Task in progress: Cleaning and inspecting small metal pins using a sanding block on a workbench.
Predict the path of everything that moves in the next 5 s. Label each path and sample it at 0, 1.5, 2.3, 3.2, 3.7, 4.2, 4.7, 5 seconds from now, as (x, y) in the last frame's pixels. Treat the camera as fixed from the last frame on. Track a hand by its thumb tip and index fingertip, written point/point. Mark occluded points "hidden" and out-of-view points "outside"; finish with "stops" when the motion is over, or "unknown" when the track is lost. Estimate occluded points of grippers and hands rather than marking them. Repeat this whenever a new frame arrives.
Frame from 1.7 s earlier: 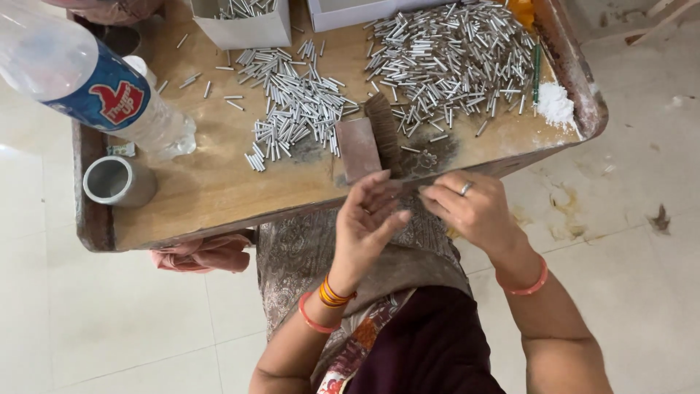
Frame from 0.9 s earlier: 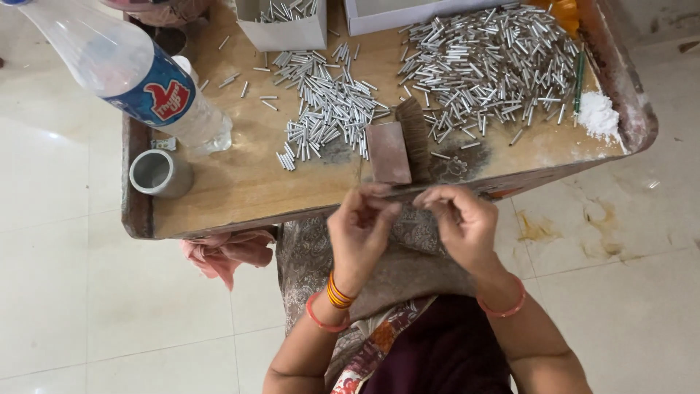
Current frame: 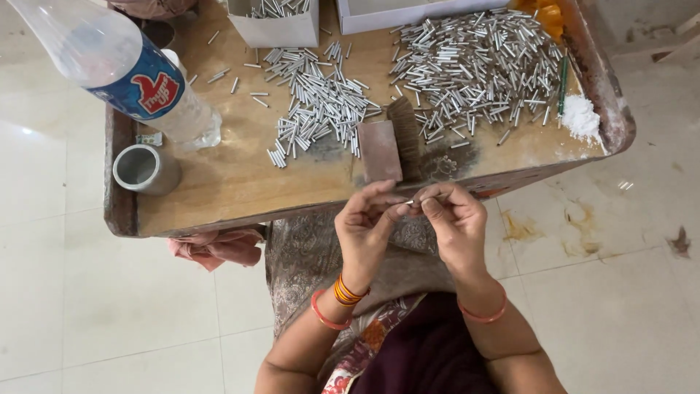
small metal pin: (408, 202) (399, 216) hidden hidden hidden hidden hidden hidden
left hand: (401, 207)/(395, 188) (390, 218)/(348, 190) (408, 181)/(391, 143) (412, 168)/(409, 155) (408, 185)/(399, 145) (426, 217)/(407, 175) (400, 211)/(386, 186) (340, 156)/(338, 150)
right hand: (426, 199)/(423, 196) (403, 226)/(402, 208) (454, 156)/(447, 120) (421, 168)/(423, 158) (441, 191)/(443, 174) (432, 214)/(436, 203) (415, 218)/(415, 210) (445, 164)/(444, 162)

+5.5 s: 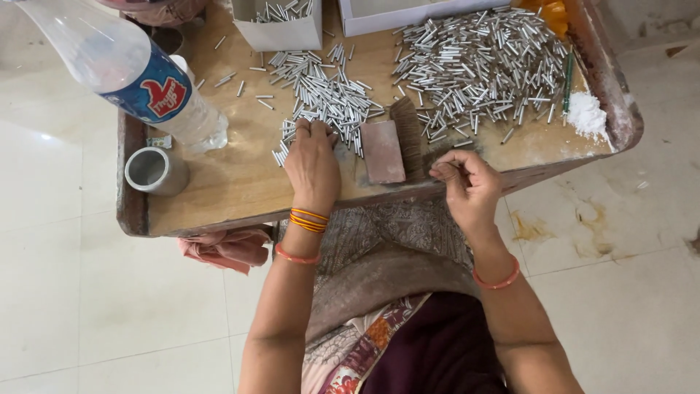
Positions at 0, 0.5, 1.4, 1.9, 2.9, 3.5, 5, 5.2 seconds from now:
small metal pin: hidden (410, 200) (404, 212) (401, 215) hidden hidden hidden hidden
left hand: (331, 134)/(325, 135) (400, 204)/(400, 197) (393, 211)/(360, 195) (394, 219)/(352, 190) (399, 191)/(371, 166) (394, 167)/(394, 150) (410, 214)/(395, 182) (421, 211)/(398, 176)
right hand: (439, 162)/(440, 159) (430, 202)/(426, 199) (412, 223)/(411, 193) (411, 219)/(408, 209) (439, 161)/(448, 135) (424, 168)/(424, 151) (431, 208)/(435, 203) (430, 218)/(435, 211)

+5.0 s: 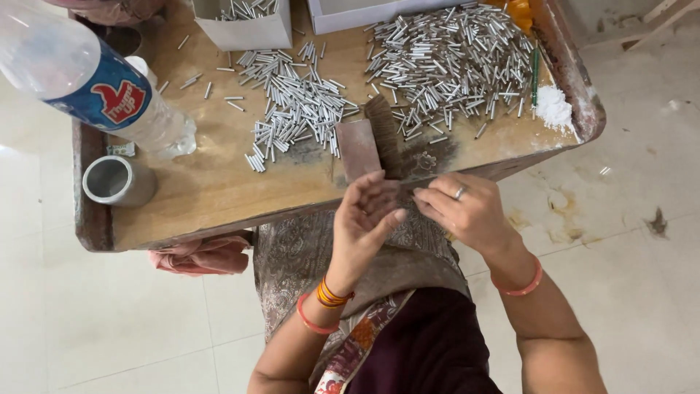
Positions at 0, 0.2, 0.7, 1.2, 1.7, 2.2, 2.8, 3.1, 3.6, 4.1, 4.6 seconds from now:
left hand: (396, 208)/(380, 176) (407, 204)/(383, 169) (388, 207)/(374, 187) (336, 131)/(348, 112) (299, 170)/(299, 157) (323, 157)/(317, 155) (299, 172)/(304, 160) (316, 174)/(318, 165) (370, 222)/(359, 199) (370, 224)/(329, 198) (360, 227)/(324, 214)
right hand: (416, 201)/(421, 195) (416, 210)/(421, 204) (410, 202)/(409, 200) (432, 160)/(432, 158) (434, 157)/(436, 156) (432, 158)/(432, 157) (438, 174)/(435, 173) (444, 172)/(440, 173) (390, 216)/(391, 213) (384, 216)/(385, 213) (374, 234)/(375, 224)

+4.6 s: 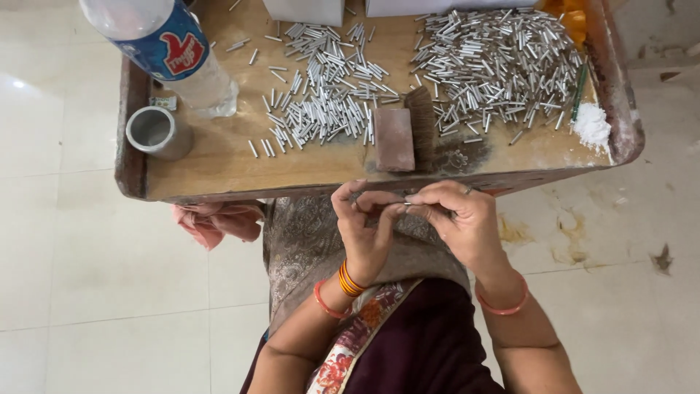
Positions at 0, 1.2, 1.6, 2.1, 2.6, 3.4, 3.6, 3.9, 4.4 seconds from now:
left hand: (397, 204)/(366, 184) (390, 206)/(359, 184) (395, 188)/(375, 167) (419, 171)/(402, 122) (420, 143)/(424, 121) (423, 174)/(424, 122) (412, 192)/(402, 162) (437, 208)/(425, 165) (413, 198)/(401, 172)
right hand: (413, 211)/(417, 200) (405, 212)/(406, 187) (441, 167)/(445, 153) (461, 151)/(465, 113) (432, 142)/(432, 130) (455, 179)/(459, 162) (455, 182)/(458, 173) (444, 201)/(450, 192) (424, 208)/(428, 198)

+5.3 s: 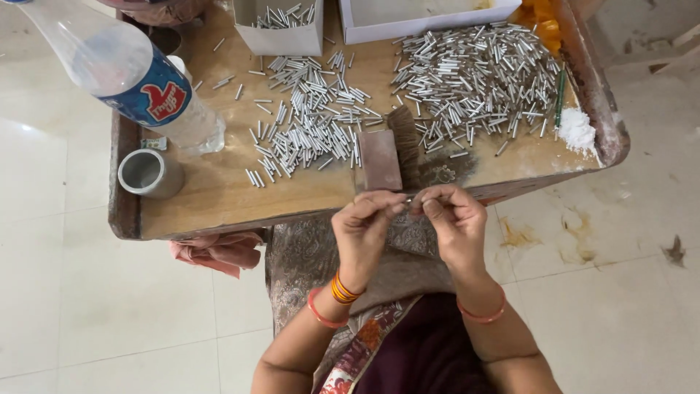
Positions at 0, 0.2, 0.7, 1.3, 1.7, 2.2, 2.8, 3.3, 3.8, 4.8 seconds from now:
small metal pin: (408, 200) (408, 206) (406, 209) (392, 213) (395, 209) hidden hidden hidden hidden hidden
left hand: (398, 208)/(395, 201) (401, 212)/(381, 181) (395, 206)/(359, 187) (389, 214)/(345, 186) (389, 207)/(360, 188) (415, 188)/(390, 146) (410, 161)/(411, 137) (412, 165)/(406, 144) (394, 203)/(386, 188) (350, 182)/(350, 177)
right hand: (427, 201)/(425, 197) (423, 203)/(422, 200) (417, 208)/(420, 198) (405, 217)/(400, 207) (412, 208)/(405, 200) (458, 158)/(450, 116) (420, 159)/(421, 147) (442, 166)/(447, 159) (447, 193)/(451, 185) (447, 177)/(445, 177)

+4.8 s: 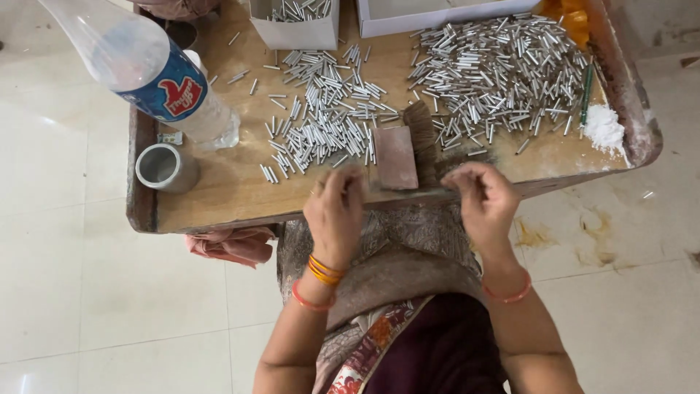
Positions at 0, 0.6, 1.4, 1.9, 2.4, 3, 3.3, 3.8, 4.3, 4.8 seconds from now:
small metal pin: hidden (417, 199) (405, 200) (394, 205) (397, 208) hidden hidden hidden hidden hidden
left hand: (354, 177)/(354, 172) (407, 204)/(400, 187) (391, 201)/(362, 188) (387, 208)/(346, 188) (389, 208)/(358, 193) (426, 187)/(403, 143) (418, 169)/(420, 144) (424, 166)/(419, 153) (429, 192)/(418, 147) (437, 212)/(418, 176)
right hand: (452, 173)/(450, 172) (430, 199)/(427, 195) (414, 203)/(416, 177) (404, 211)/(400, 201) (406, 212)/(398, 201) (472, 160)/(471, 111) (436, 170)/(434, 154) (431, 168)/(435, 155) (456, 195)/(459, 172) (446, 217)/(449, 209)

